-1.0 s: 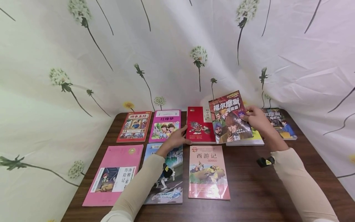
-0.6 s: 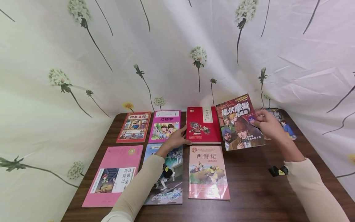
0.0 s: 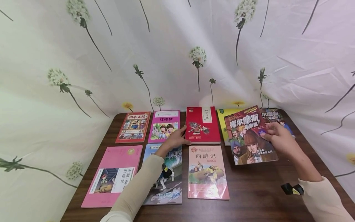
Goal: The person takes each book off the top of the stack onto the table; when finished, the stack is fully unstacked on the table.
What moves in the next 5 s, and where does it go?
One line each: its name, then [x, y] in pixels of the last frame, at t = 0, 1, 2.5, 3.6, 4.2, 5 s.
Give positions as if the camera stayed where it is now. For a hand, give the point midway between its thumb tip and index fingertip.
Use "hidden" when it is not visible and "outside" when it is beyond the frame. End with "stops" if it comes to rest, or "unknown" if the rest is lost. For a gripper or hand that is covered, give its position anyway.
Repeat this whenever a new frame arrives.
dark maroon Sherlock Holmes book: [250, 135] [257, 164] [253, 174] stops
right hand: [256, 130] [263, 158] [257, 169] [216, 126] [207, 125] [207, 125]

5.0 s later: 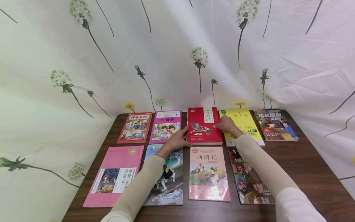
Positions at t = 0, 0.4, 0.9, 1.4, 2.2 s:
right hand: [209, 126] [210, 125] [211, 123] [209, 117] unknown

